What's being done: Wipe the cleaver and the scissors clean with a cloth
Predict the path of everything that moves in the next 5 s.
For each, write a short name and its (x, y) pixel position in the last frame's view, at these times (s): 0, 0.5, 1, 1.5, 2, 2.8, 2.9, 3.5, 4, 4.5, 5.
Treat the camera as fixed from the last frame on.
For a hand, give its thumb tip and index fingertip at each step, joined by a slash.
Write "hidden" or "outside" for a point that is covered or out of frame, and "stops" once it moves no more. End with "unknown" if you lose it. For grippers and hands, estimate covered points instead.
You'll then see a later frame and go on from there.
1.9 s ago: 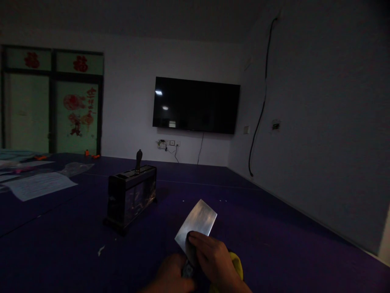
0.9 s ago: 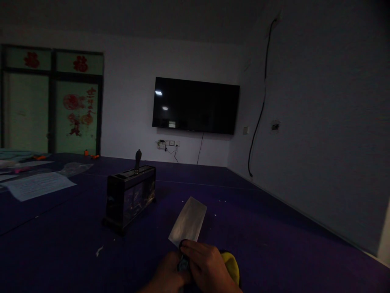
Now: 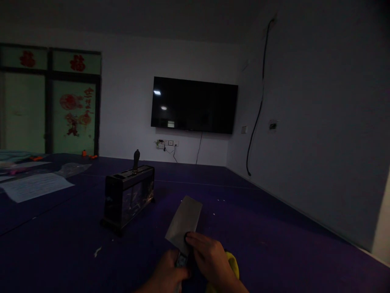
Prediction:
steel cleaver: (184, 226) (190, 226) (192, 227) (190, 232) (192, 228) (191, 233) (189, 231) (193, 234) (192, 228) (194, 236) (194, 228)
yellow and dark gray cloth: (230, 265) (228, 264) (232, 264) (234, 266) (230, 262) (235, 266) (234, 264) (239, 265) (232, 263) (219, 272) (233, 262)
left hand: (189, 275)/(188, 271) (188, 282)/(189, 281) (188, 288)/(189, 282) (187, 289)/(189, 279) (190, 286)/(190, 282) (187, 288)/(188, 273) (186, 288)/(188, 278) (187, 290)/(186, 277) (186, 287)/(189, 281) (186, 292)/(182, 281) (186, 289)/(188, 282)
right hand: (198, 250)/(183, 242) (193, 254)/(178, 247) (198, 245)/(185, 237) (201, 243)/(188, 234) (195, 251)/(181, 243) (204, 238)/(192, 228) (201, 241)/(189, 232) (209, 234)/(198, 223) (198, 246)/(185, 237) (212, 231)/(202, 221) (198, 248)/(184, 238)

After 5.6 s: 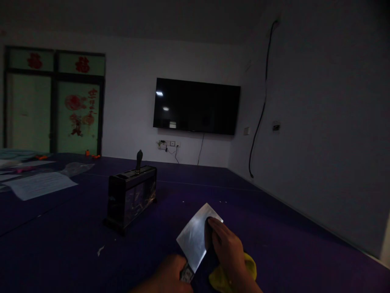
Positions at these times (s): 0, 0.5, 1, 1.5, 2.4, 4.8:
yellow and dark gray cloth: (223, 275) (239, 264) (224, 273) (241, 264) stops
right hand: (217, 232)/(207, 221) (205, 244)/(192, 235) (221, 229)/(212, 219) (209, 240)/(196, 231) (206, 242)/(193, 232) (207, 242)/(194, 232)

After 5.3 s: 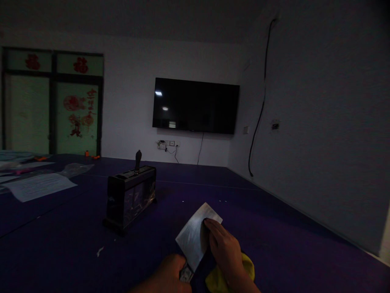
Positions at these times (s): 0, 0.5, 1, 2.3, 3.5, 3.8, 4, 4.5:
steel cleaver: (196, 238) (194, 236) (195, 238) (201, 247) (200, 245) (199, 245) (200, 246) hidden
yellow and dark gray cloth: (220, 275) (219, 274) (242, 265) (226, 272) (226, 272) (246, 264) (225, 273) (242, 265)
left hand: outside/(187, 279) (187, 291)/(184, 282) (188, 292)/(186, 283) outside/(184, 291) (188, 290)/(183, 287) (189, 292)/(185, 289) outside/(187, 287) unknown
right hand: (214, 234)/(203, 223) (212, 235)/(201, 225) (210, 236)/(198, 226) (224, 226)/(216, 214) (221, 227)/(212, 217) (213, 233)/(202, 222) (219, 228)/(210, 218) (207, 239)/(194, 229)

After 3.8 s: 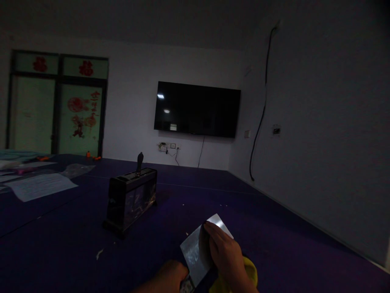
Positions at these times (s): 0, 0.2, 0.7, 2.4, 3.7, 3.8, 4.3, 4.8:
steel cleaver: (199, 251) (200, 252) hidden hidden (191, 237) (191, 237) (190, 235) (181, 221)
yellow and dark gray cloth: (247, 272) (225, 280) (242, 272) (245, 274) (247, 274) (246, 274) (245, 271) (244, 271)
right hand: (214, 238)/(202, 226) (220, 234)/(210, 222) (207, 244)/(194, 233) (212, 241)/(200, 231) (214, 240)/(203, 229) (212, 242)/(201, 231) (211, 243)/(199, 232) (213, 242)/(201, 228)

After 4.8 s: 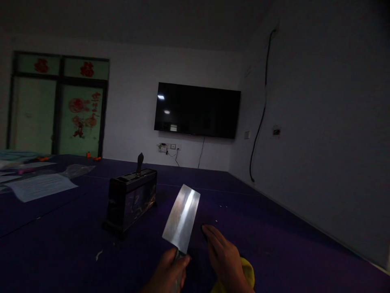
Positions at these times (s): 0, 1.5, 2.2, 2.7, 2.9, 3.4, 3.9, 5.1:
steel cleaver: (182, 221) (192, 226) (198, 233) (200, 231) (199, 233) (197, 233) (191, 228) (186, 225)
yellow and dark gray cloth: (245, 273) (220, 276) (216, 276) (217, 276) (217, 278) (217, 278) (217, 276) (236, 269)
left hand: (188, 257)/(188, 263) (183, 258)/(179, 250) (184, 265)/(179, 253) (187, 260)/(185, 258) (190, 269)/(187, 274) (193, 272)/(188, 270) (188, 257)/(182, 269) (185, 249)/(183, 262)
right hand: (213, 243)/(202, 229) (213, 234)/(209, 248) (206, 236)/(206, 245) (208, 233)/(207, 244) (208, 234)/(205, 244) (207, 235)/(204, 245) (208, 231)/(205, 238) (202, 246)/(193, 234)

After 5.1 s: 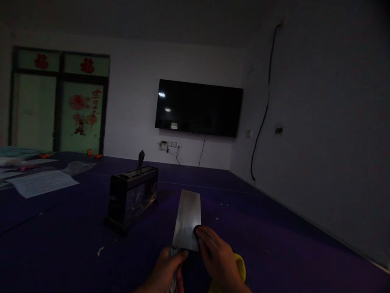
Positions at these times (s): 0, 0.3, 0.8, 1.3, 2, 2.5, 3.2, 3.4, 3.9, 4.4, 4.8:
steel cleaver: (187, 223) (184, 222) (184, 221) (185, 222) (188, 222) (184, 220) (185, 221) (185, 219) (182, 218) (186, 222) (180, 218)
left hand: (186, 246)/(184, 259) (185, 244)/(183, 262) (183, 243)/(183, 261) (185, 243)/(184, 255) (187, 248)/(182, 252) (181, 253)/(181, 252) (179, 257)/(180, 252) (178, 254)/(179, 250) (177, 253)/(178, 250) (179, 256)/(179, 252) (179, 249)/(179, 254)
right hand: (203, 243)/(194, 232) (205, 251)/(190, 234) (202, 249)/(189, 238) (203, 252)/(189, 240) (205, 253)/(192, 239) (209, 253)/(192, 235) (209, 247)/(195, 230) (206, 251)/(192, 235) (205, 257)/(189, 242) (207, 249)/(194, 233) (204, 261)/(186, 246)

